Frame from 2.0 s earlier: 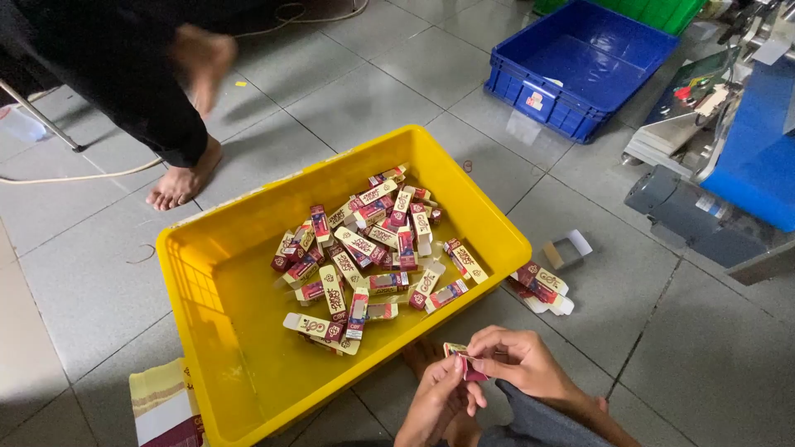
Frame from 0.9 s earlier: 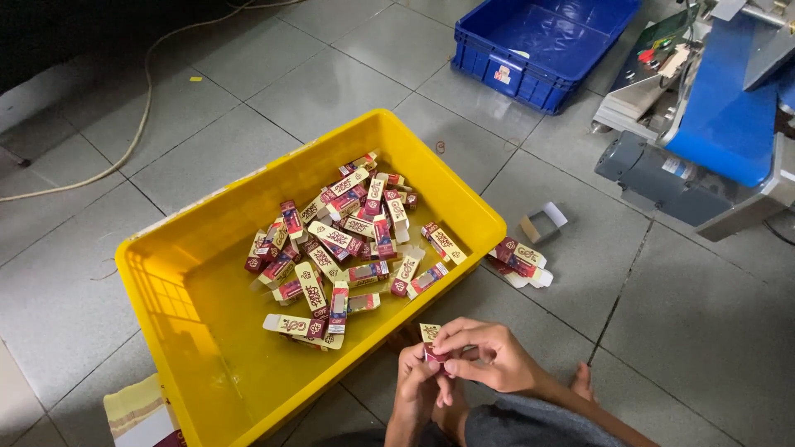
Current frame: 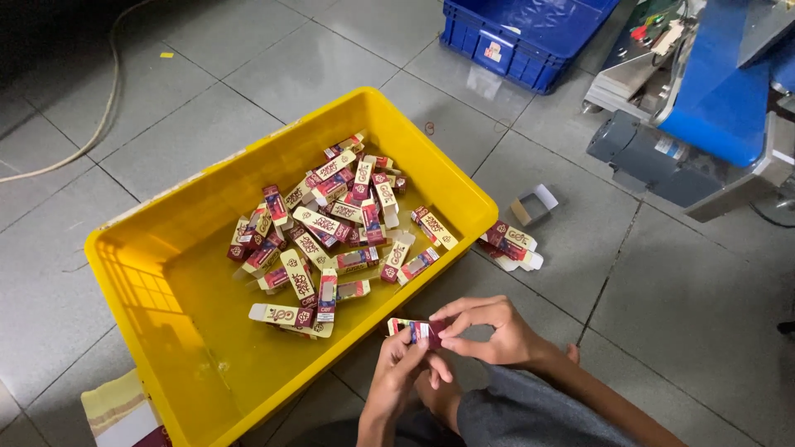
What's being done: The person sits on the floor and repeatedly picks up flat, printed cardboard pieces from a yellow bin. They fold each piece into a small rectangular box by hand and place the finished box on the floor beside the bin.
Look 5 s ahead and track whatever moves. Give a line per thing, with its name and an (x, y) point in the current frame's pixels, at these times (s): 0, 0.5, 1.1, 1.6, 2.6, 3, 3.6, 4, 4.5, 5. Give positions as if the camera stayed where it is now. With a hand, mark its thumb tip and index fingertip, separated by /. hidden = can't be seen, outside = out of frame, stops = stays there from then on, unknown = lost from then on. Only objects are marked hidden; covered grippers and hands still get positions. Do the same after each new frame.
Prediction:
left hand: (423, 338)/(441, 339) (428, 342)/(443, 349) (434, 350)/(446, 356) (428, 340)/(440, 352) (431, 341)/(440, 357) (421, 336)/(432, 353) (430, 341)/(443, 354) (433, 342)/(442, 356) (431, 339)/(440, 356) (428, 332)/(442, 345)
right hand: (452, 347)/(448, 342) (449, 351)/(437, 325) (458, 351)/(442, 341) (448, 349)/(435, 328) (452, 346)/(445, 335) (452, 358)/(440, 332) (457, 352)/(443, 335) (454, 346)/(448, 339) (454, 345)/(445, 334) (452, 352)/(442, 328)

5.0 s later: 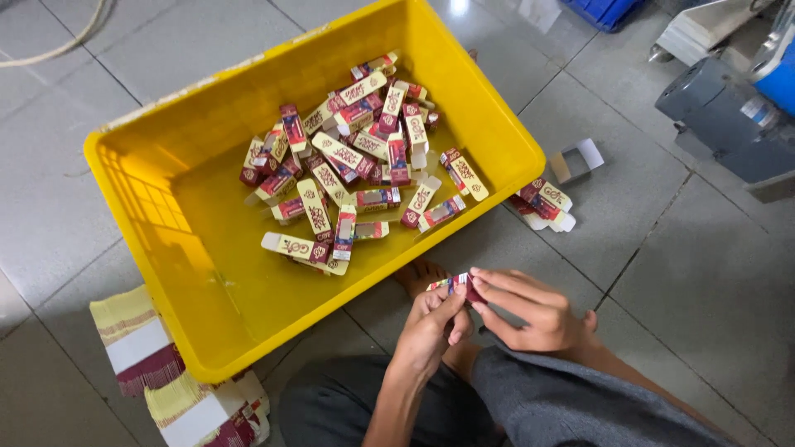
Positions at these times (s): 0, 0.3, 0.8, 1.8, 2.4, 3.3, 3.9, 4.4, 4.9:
cream and maroon cardboard box: (455, 287) (457, 281) (459, 281) (459, 289) (453, 292) (460, 289) (463, 301) (461, 298) (447, 334)
left hand: (461, 287)/(474, 302) (462, 283)/(479, 291) (458, 284)/(471, 294) (464, 291)/(473, 309) (463, 294)/(473, 308) (458, 292)/(466, 313) (460, 309)/(471, 324) (459, 304)/(472, 319) (427, 350)/(451, 338)
right hand: (485, 310)/(478, 285) (483, 302)/(479, 282) (488, 302)/(479, 283) (492, 304)/(480, 291) (486, 305)/(485, 298) (484, 312)/(481, 293) (486, 320)/(477, 281) (482, 323)/(476, 303) (470, 353)/(451, 319)

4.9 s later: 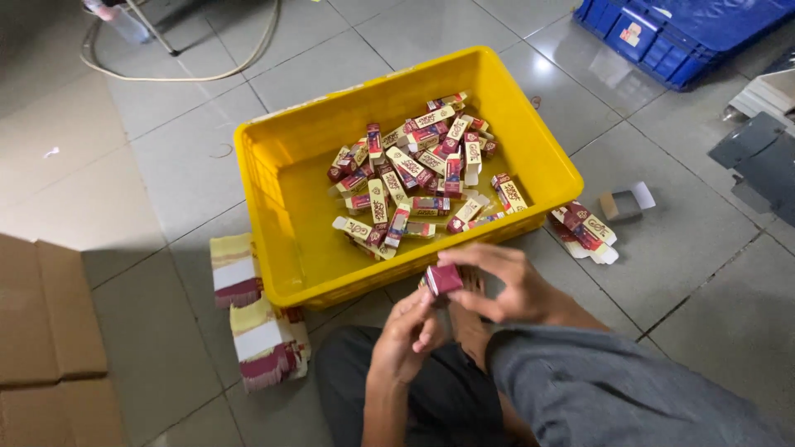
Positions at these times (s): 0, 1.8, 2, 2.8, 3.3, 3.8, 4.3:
cream and maroon cardboard box: (442, 279) (446, 145) (460, 177) (457, 199) (451, 207) stops
left hand: (426, 294)/(447, 290) (462, 170)/(441, 141) (482, 199)/(464, 173) (477, 219)/(480, 216) (471, 222)/(474, 233) (475, 217)/(481, 230) (489, 218)/(488, 241)
right hand: (457, 296)/(443, 259) (645, 320)/(660, 305) (500, 216)/(516, 166) (479, 224)/(481, 188) (476, 224)/(476, 192) (480, 215)/(480, 191) (484, 215)/(481, 194)

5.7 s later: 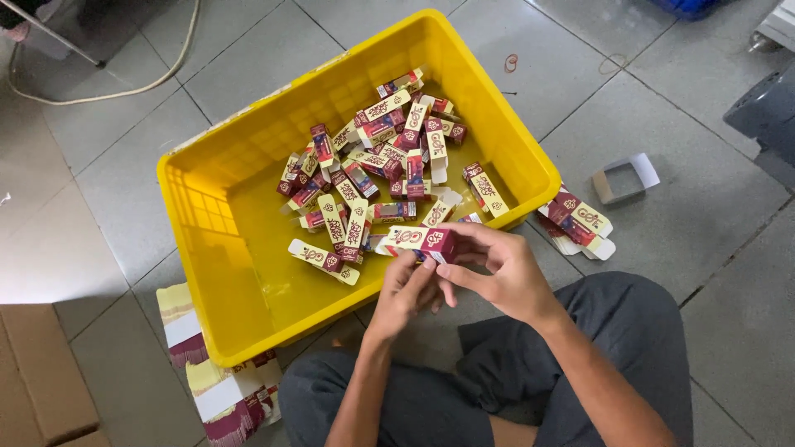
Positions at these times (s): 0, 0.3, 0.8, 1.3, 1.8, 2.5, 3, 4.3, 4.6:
cream and maroon cardboard box: (420, 241) (431, 226) (428, 230) (423, 230) (421, 226) (332, 186) stops
cream and maroon cardboard box: (583, 222) (583, 222) (583, 222) (583, 222) (583, 222) (574, 216) (570, 212) (454, 241) (428, 232)
left hand: (429, 257)/(440, 270) (423, 253)/(434, 239) (426, 252)/(429, 242) (419, 245)/(425, 231) (402, 239)/(421, 236) (362, 213)/(359, 207) (363, 215)/(366, 211) (441, 256)/(435, 221) (441, 252)/(417, 214)
right hand: (438, 277)/(434, 232) (447, 256)/(453, 214) (427, 261)/(434, 228) (421, 266)/(423, 238) (425, 261)/(427, 223) (569, 224)/(579, 204) (568, 234)/(587, 213) (449, 254)/(460, 250) (427, 255)/(433, 231)

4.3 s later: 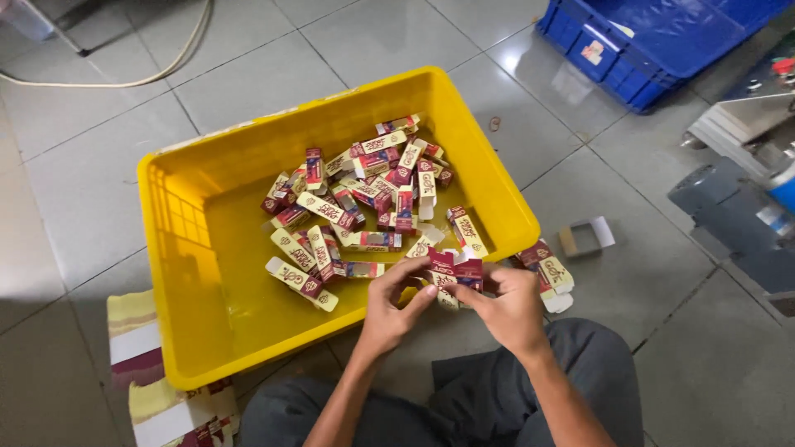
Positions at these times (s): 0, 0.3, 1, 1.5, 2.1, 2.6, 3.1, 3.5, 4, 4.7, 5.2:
cream and maroon cardboard box: (455, 276) (429, 265) (433, 270) (439, 287) (448, 305) (449, 271) (442, 290) (436, 290) (437, 279) (430, 287) (437, 287)
left hand: (438, 290)/(435, 256) (438, 286)/(418, 247) (424, 288)/(420, 248) (433, 304)/(431, 264) (446, 320)/(447, 285) (423, 290)/(418, 290) (441, 315)/(435, 287) (443, 323)/(428, 278) (450, 307)/(429, 276) (429, 306)/(430, 297) (431, 303)/(436, 308)
right hand: (447, 288)/(458, 285) (426, 288)/(434, 265) (435, 294)/(443, 254) (440, 310)/(449, 261) (447, 319)/(452, 309) (468, 286)/(478, 277) (464, 306)/(461, 316) (466, 303)/(459, 325) (431, 301)/(438, 268) (445, 306)/(430, 285) (448, 302)/(439, 288)

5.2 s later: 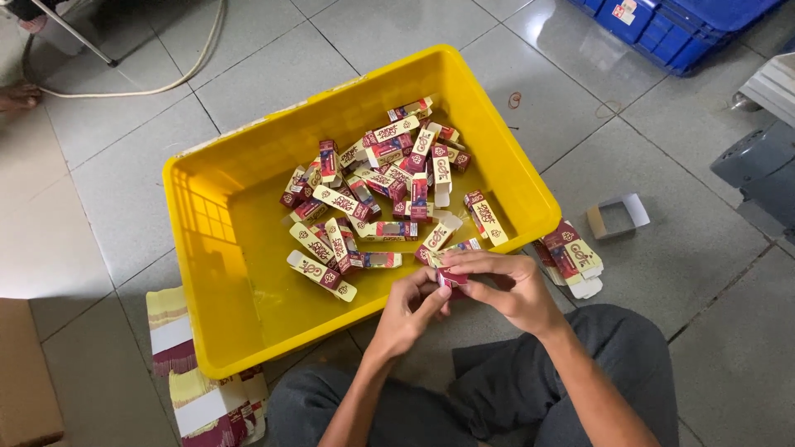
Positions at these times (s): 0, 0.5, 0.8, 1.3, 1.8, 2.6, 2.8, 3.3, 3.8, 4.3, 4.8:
cream and maroon cardboard box: (448, 273) (432, 277) (432, 278) (434, 277) (433, 278) (442, 282) (440, 280) (440, 277) (438, 280) (442, 279) (444, 277)
left hand: (444, 289)/(451, 293) (446, 290)/(446, 298) (447, 295)/(451, 297) (446, 296)/(450, 299) (449, 294)/(455, 304) (444, 290)/(464, 296) (443, 285)/(462, 290) (447, 287)/(459, 290) (450, 290)/(461, 300) stops
right hand: (460, 288)/(450, 274) (450, 294)/(439, 287) (451, 295)/(441, 286) (453, 304)/(438, 291) (457, 296)/(445, 287) (466, 299)/(459, 282) (468, 294)/(461, 280) (472, 287)/(465, 284) (473, 285)/(467, 284) (476, 281)/(471, 286) (471, 286)/(465, 280)

